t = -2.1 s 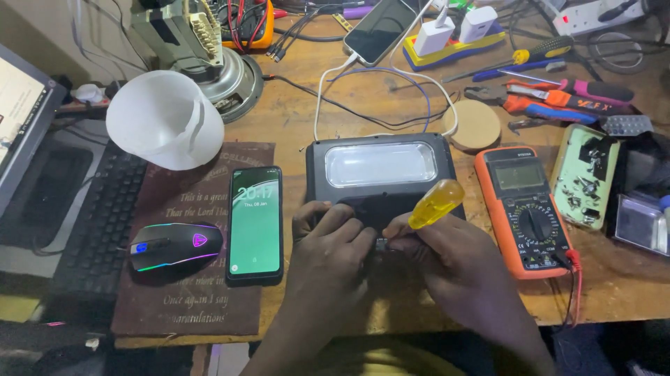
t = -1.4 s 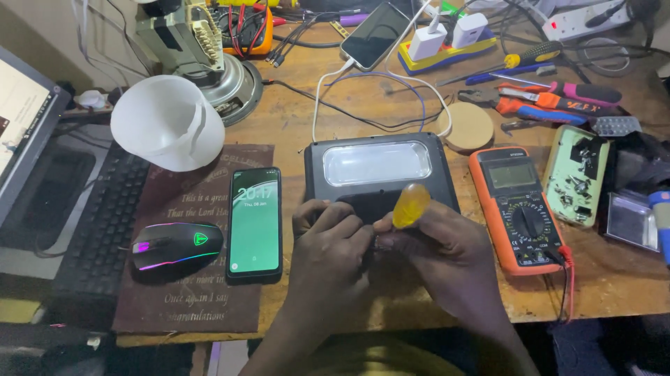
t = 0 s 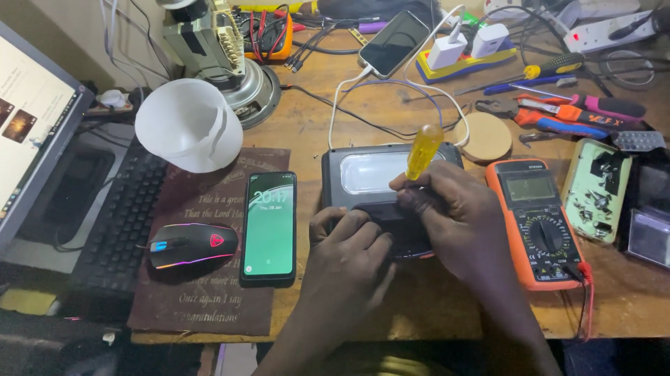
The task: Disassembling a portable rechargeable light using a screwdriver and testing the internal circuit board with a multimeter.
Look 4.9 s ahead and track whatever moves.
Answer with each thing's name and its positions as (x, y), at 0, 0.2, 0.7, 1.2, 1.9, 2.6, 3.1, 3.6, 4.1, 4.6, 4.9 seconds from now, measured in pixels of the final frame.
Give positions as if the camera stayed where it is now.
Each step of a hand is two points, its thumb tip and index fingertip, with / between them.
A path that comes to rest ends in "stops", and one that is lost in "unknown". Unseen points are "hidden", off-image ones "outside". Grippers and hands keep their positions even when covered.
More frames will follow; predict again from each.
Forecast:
yellow-handled screwdriver: (419, 163) (419, 163) (424, 155) (522, 67) (533, 66) (487, 89) (487, 92) (491, 91) (587, 86) (615, 157) (612, 183)
right hand: (400, 194)/(395, 186) (386, 185)/(403, 184) (405, 185)/(398, 175) (481, 107)/(481, 93) (490, 96)/(496, 85) (459, 119)/(448, 118) (458, 121)/(451, 111) (455, 113)/(459, 108) (535, 116)/(527, 103) (563, 176)/(554, 165) (562, 202)/(550, 186)

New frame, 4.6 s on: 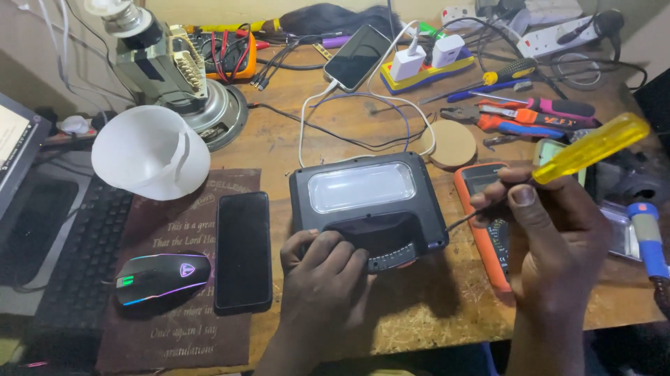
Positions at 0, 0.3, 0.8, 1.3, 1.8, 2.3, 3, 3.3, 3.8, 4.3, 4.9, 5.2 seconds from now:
yellow-handled screwdriver: (557, 167) (556, 192) (482, 211) (488, 214) (486, 214) (484, 214) (548, 184) (464, 167) (427, 164) (387, 185) (376, 174) (385, 133)
left hand: (370, 278)/(366, 260) (370, 278)/(366, 259) (370, 276)/(365, 260) (369, 278)/(365, 259) (371, 277)/(364, 260) (367, 279)/(363, 262) (369, 279)/(365, 263) (369, 280)/(363, 264) (364, 277)/(360, 266) (364, 277)/(362, 262) (351, 291)/(359, 263) (362, 277)/(360, 272)
right hand: (513, 187)/(505, 176) (513, 213)/(503, 197) (442, 227)/(455, 225) (441, 246)/(450, 224) (439, 238)/(446, 226) (458, 241)/(447, 224) (496, 216)/(491, 197) (425, 197)/(416, 183) (397, 192)/(389, 180) (365, 211)/(368, 202) (357, 204)/(351, 192) (340, 171)/(341, 156)

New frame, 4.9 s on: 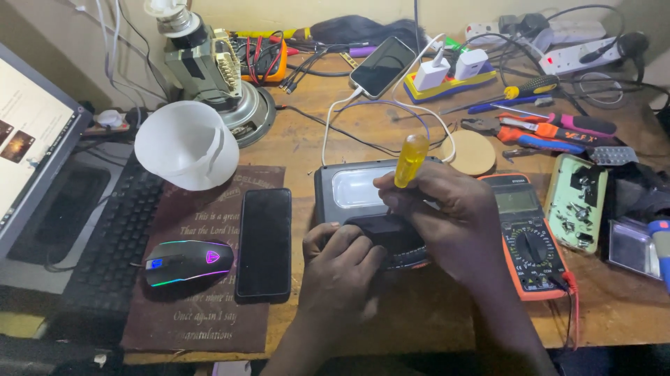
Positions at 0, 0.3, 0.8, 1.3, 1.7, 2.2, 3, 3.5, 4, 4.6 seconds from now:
yellow-handled screwdriver: (406, 170) (419, 130) (319, 111) (317, 128) (382, 63) (407, 87) (394, 121) (389, 114) stops
left hand: (371, 286)/(380, 258) (383, 271)/(382, 266) (374, 287)/(382, 253) (368, 288)/(382, 258) (377, 273)/(385, 252) (386, 274)/(380, 265) stops
right hand: (386, 197)/(381, 186) (375, 164)/(375, 151) (305, 148)/(328, 145) (312, 165)/(311, 150) (339, 103)/(343, 96) (377, 126)/(387, 125) (372, 153)/(377, 145) (397, 155)/(373, 135) (378, 144)/(370, 134) (378, 150)/(374, 135)

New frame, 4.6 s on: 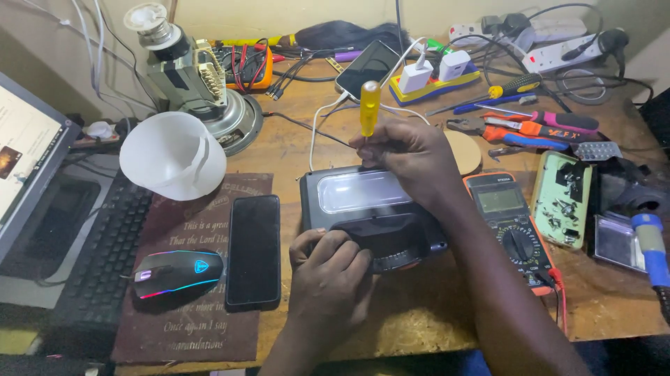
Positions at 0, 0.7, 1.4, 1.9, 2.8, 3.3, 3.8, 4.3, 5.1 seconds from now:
yellow-handled screwdriver: (368, 119) (371, 123) (462, 90) (473, 96) (442, 110) (446, 110) (447, 107) (485, 89) hidden
left hand: (372, 275)/(369, 267) (375, 275)/(367, 270) (373, 276)/(370, 268) (374, 275)/(370, 264) (375, 277)/(372, 264) (376, 277)/(370, 264) (375, 275)/(369, 268) (375, 276)/(371, 265) (349, 251)/(298, 194)
right hand: (360, 154)/(354, 139) (356, 152)/(354, 141) (432, 119)/(427, 102) (442, 122)/(437, 109) (419, 137)/(425, 134) (423, 143)/(415, 130) (426, 141)/(420, 121) (451, 118)/(451, 101) (390, 209)/(391, 155)

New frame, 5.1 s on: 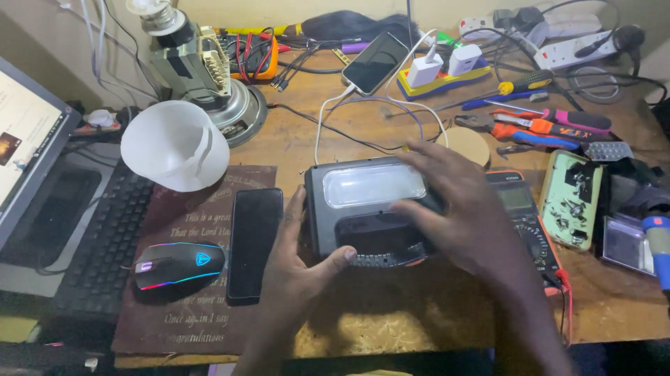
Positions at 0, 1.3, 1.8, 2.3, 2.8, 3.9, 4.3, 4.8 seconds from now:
black and orange portable rechargeable light: (377, 211) (390, 213) (410, 214) (408, 224) (409, 214) (392, 185) (385, 183) (382, 181)
left hand: (352, 251)/(300, 191) (347, 266)/(312, 198) (359, 266)/(319, 203) (364, 259)/(324, 172) (377, 199)/(357, 152) (355, 141)/(328, 119) (349, 168)/(317, 129) (343, 161)/(315, 126)
right hand: (394, 208)/(396, 153) (390, 247)/(383, 153) (413, 221)/(384, 158) (411, 217)/(380, 165) (491, 179)/(470, 165) (483, 141)/(470, 91) (468, 153)/(467, 95) (463, 141)/(463, 95)

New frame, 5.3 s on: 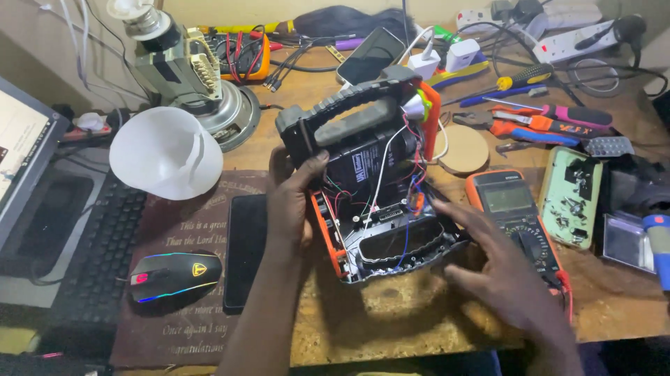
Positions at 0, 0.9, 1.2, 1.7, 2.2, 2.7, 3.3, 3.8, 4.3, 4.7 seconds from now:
black and orange portable rechargeable light: (372, 180) (365, 174) (367, 174) (378, 173) (371, 175) (383, 180) (387, 183) (385, 181) (389, 181) (400, 176)
left hand: (325, 159)/(302, 153) (327, 166)/(308, 162) (326, 169)/(306, 168) (327, 160)/(304, 158) (324, 161)/(304, 147) (343, 178)/(313, 146) (297, 204)/(302, 192) (345, 215)/(336, 193) (430, 207)/(433, 175) (435, 166)/(439, 160)
right hand: (444, 273)/(435, 203) (423, 164)/(423, 142) (425, 163)/(425, 142) (437, 195)/(440, 167) (463, 229)/(471, 204) (459, 216)/(467, 188) (474, 216)/(469, 184) (431, 185)/(425, 170) (445, 185)/(438, 146) (439, 184)/(442, 155)

